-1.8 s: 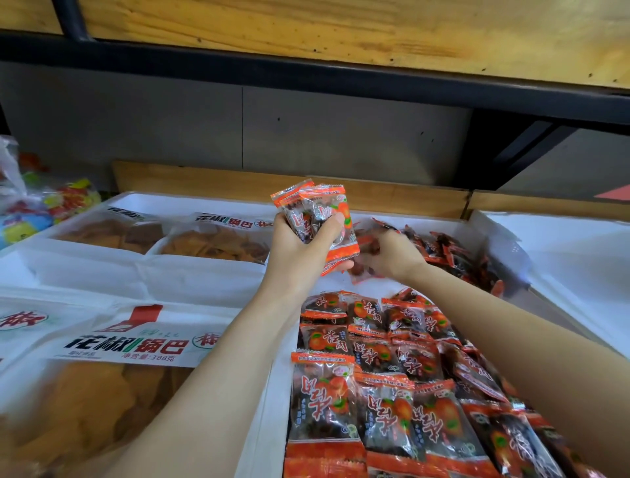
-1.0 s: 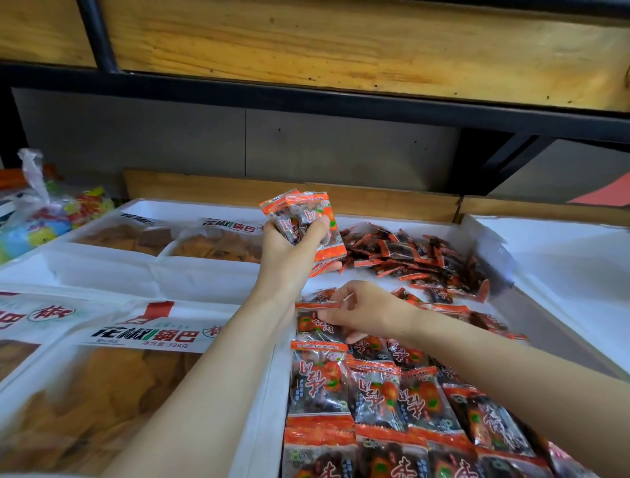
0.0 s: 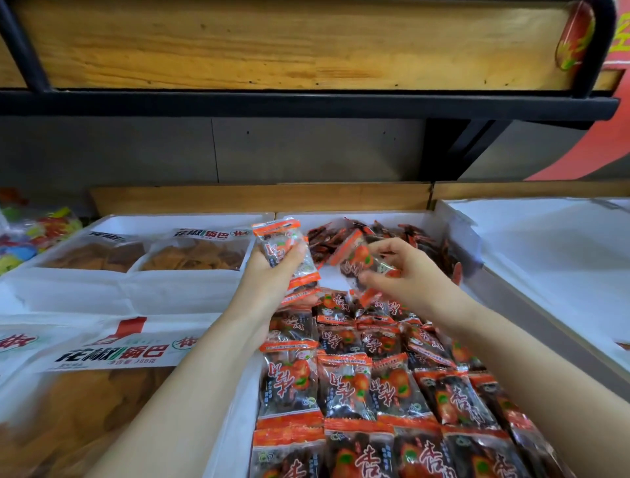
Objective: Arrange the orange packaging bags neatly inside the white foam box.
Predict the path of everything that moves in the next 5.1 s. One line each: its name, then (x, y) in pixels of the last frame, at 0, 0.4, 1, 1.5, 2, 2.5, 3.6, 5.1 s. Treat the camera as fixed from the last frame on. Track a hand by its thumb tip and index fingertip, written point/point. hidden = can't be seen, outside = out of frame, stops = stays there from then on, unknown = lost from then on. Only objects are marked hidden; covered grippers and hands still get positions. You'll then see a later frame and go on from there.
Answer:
bunch of orange snack packets: (285, 254) (287, 259) (299, 265) (327, 291) (310, 273) (320, 262) (326, 275) hidden
orange snack packet: (359, 264) (349, 304) (341, 329) stops
orange snack packet: hidden hidden hidden (333, 282) (377, 286) (371, 289) (337, 382) (337, 382)
orange snack packet: hidden hidden hidden hidden hidden hidden (346, 279) (385, 382)
left hand: (304, 240)/(305, 240) (305, 245)/(307, 243) (317, 251)/(317, 250) (363, 292)/(351, 273) (327, 261)/(319, 261) (337, 257)/(321, 244) (355, 273)/(342, 254) (364, 266)/(360, 261)
right hand: (356, 274)/(361, 260) (358, 283)/(353, 281) (334, 327)/(326, 306) (341, 267)/(345, 275) (372, 256)/(369, 254) (358, 272)/(359, 260) (353, 266)/(349, 272) (382, 313)/(379, 296)

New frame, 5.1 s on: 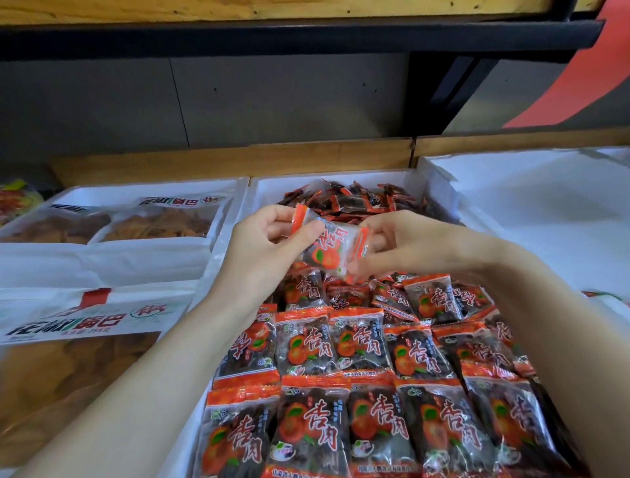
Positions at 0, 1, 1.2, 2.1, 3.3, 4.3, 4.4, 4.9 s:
orange snack packet: (330, 244) (350, 288) (349, 285) (350, 292) stops
bunch of orange snack packets: hidden hidden hidden (330, 203) (305, 182) (276, 202) (278, 203) (281, 208)
orange snack packet: hidden hidden hidden hidden hidden (358, 247) (359, 243) (360, 215)
left hand: (322, 224)/(318, 218) (324, 291)/(330, 269) (323, 292)/(329, 270) (327, 212)/(325, 184) (304, 186)/(305, 176) (291, 197)/(281, 192) (292, 197)/(284, 192) (295, 199)/(290, 198)
right hand: (342, 271)/(342, 254) (340, 268)/(348, 269) (334, 280)/(337, 281) (349, 215)/(342, 185) (312, 175)/(300, 160) (360, 244)/(358, 235) (359, 253)/(359, 240) (349, 216)/(353, 207)

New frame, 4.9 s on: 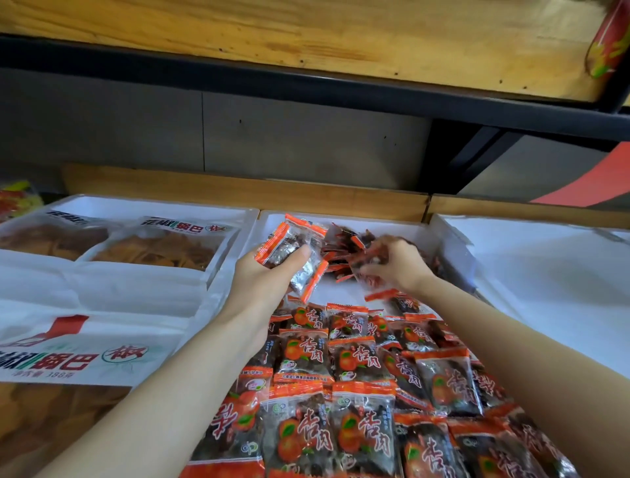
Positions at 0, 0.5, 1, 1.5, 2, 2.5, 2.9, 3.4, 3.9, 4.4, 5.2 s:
bunch of orange snack packets: (293, 254) (308, 251) (310, 264) (312, 269) (321, 272) (322, 277) (324, 280) (332, 291) (349, 327) (350, 316) (355, 329)
orange snack packet: (372, 268) (347, 262) (327, 275) (325, 279) (334, 285) (335, 290) (337, 294) (352, 291) (405, 297) (463, 350) (444, 456)
orange snack packet: hidden hidden (408, 304) (393, 299) (395, 284) (380, 311) (379, 317) hidden hidden hidden hidden
orange snack packet: hidden hidden hidden hidden hidden hidden hidden hidden hidden (388, 283) (401, 299)
left hand: (309, 247)/(305, 245) (334, 238)/(339, 253) (338, 255)/(333, 248) (337, 261)/(333, 250) (347, 263)/(337, 253) (349, 268)/(337, 257) (353, 270)/(341, 260) (372, 274)/(360, 269) (397, 284)/(384, 279) (389, 268)/(367, 264) (384, 287)/(384, 290)
right hand: (360, 267)/(366, 259) (344, 239)/(344, 240) (406, 279)/(420, 295) (386, 302)/(395, 290) (397, 283)/(394, 283) (384, 313)/(397, 316) (385, 313)/(392, 304) (375, 274)/(374, 269) (415, 290)/(403, 284) (454, 306)/(454, 315) (417, 362)/(423, 333)

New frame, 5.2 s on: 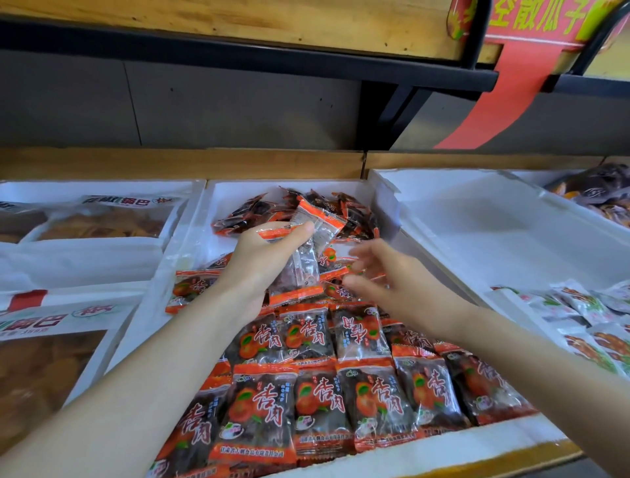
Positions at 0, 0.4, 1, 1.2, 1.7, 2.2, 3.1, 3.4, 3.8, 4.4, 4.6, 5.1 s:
bunch of orange snack packets: (293, 261) (299, 273) (294, 265) (298, 269) (302, 268) (310, 270) hidden hidden hidden hidden hidden hidden
orange snack packet: (317, 225) (341, 228) (313, 235) (325, 247) (401, 257) (401, 320) stops
orange snack packet: hidden hidden hidden hidden hidden hidden (335, 259) (344, 256) (350, 248) (444, 253) (444, 293) (438, 312)
left hand: (313, 225)/(314, 228) (325, 238)/(328, 242) (318, 214)/(322, 221) (333, 223)/(330, 237) (334, 226)/(329, 239) (340, 228)/(335, 242) (345, 248)/(357, 253) (341, 257)/(348, 233) (348, 244)/(342, 219) (383, 318)/(392, 292) (386, 332)/(397, 314) (388, 336)/(402, 314)
right hand: (340, 277)/(346, 256) (346, 223)/(353, 237) (352, 248)/(316, 211) (337, 216)/(347, 198) (396, 245)/(402, 247) (377, 286)/(375, 265) (331, 285)/(327, 235) (359, 245)/(373, 214) (356, 253)/(348, 252) (440, 248)/(443, 243) (446, 281)/(442, 282) (424, 310)/(427, 308)

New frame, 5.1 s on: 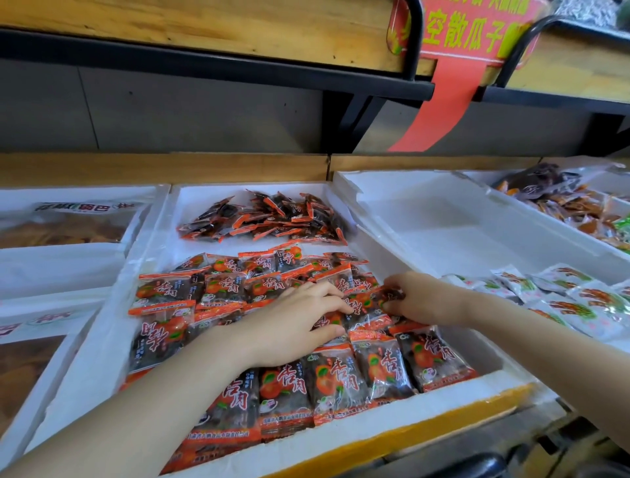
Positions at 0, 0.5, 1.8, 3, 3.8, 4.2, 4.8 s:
bunch of orange snack packets: hidden hidden (228, 200) (166, 220) (125, 222) (122, 218) (117, 216)
orange snack packet: hidden hidden (268, 175) (169, 219) hidden hidden hidden
orange snack packet: hidden hidden hidden (230, 221) (134, 217) (135, 211) (129, 209)
left hand: (347, 323)/(361, 303) (300, 246)/(309, 234) (223, 177)/(226, 180) (179, 210)/(173, 211) (123, 190)/(147, 202) (134, 202)/(133, 209) (127, 202)/(124, 211)
right hand: (381, 299)/(385, 297) (334, 228)/(329, 211) (263, 172)/(272, 165) (239, 230)/(229, 227) (144, 225)/(116, 199) (208, 214)/(197, 199) (200, 211)/(204, 210)

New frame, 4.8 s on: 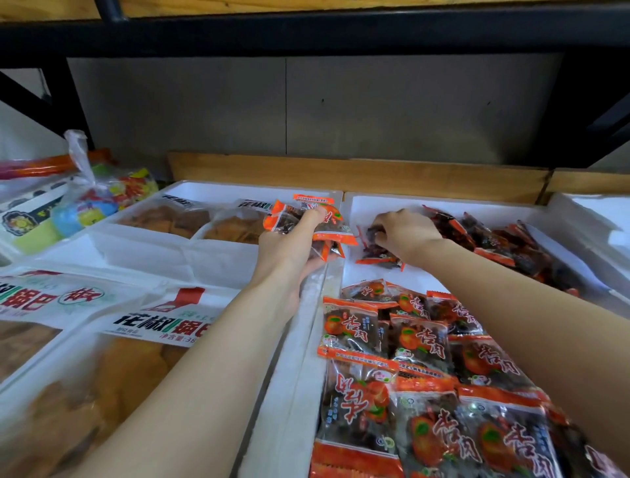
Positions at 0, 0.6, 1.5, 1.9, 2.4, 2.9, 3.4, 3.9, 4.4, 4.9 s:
bunch of orange snack packets: (310, 225) (310, 231) (287, 220) (285, 222) (276, 225) (294, 225) (309, 231) (324, 233) (351, 225) (440, 228)
orange snack packet: (378, 244) (317, 222) (298, 210) (297, 215) hidden hidden hidden hidden hidden hidden
orange snack packet: hidden hidden (365, 262) (368, 247) (313, 208) (317, 218) (328, 226) (342, 231) (374, 227) hidden
orange snack packet: hidden hidden hidden hidden (386, 259) (386, 259) (384, 257) (391, 230) (405, 216) (506, 235)
left hand: (324, 211)/(316, 219) (295, 197)/(330, 212) (297, 199)/(290, 208) (295, 205)/(287, 212) (284, 208)/(275, 220) (320, 220)/(305, 221) (331, 228)/(317, 229) (344, 234)/(332, 234) (396, 229)/(368, 230) (539, 224)/(448, 228)
right hand: (378, 225)/(380, 224) (316, 235)/(311, 200) (364, 273)/(361, 243) (360, 245)/(374, 231) (306, 182)/(309, 199) (325, 186)/(322, 202) (381, 276)/(377, 251) (394, 222)/(392, 231) (398, 206)/(399, 231) (558, 277)/(575, 299)

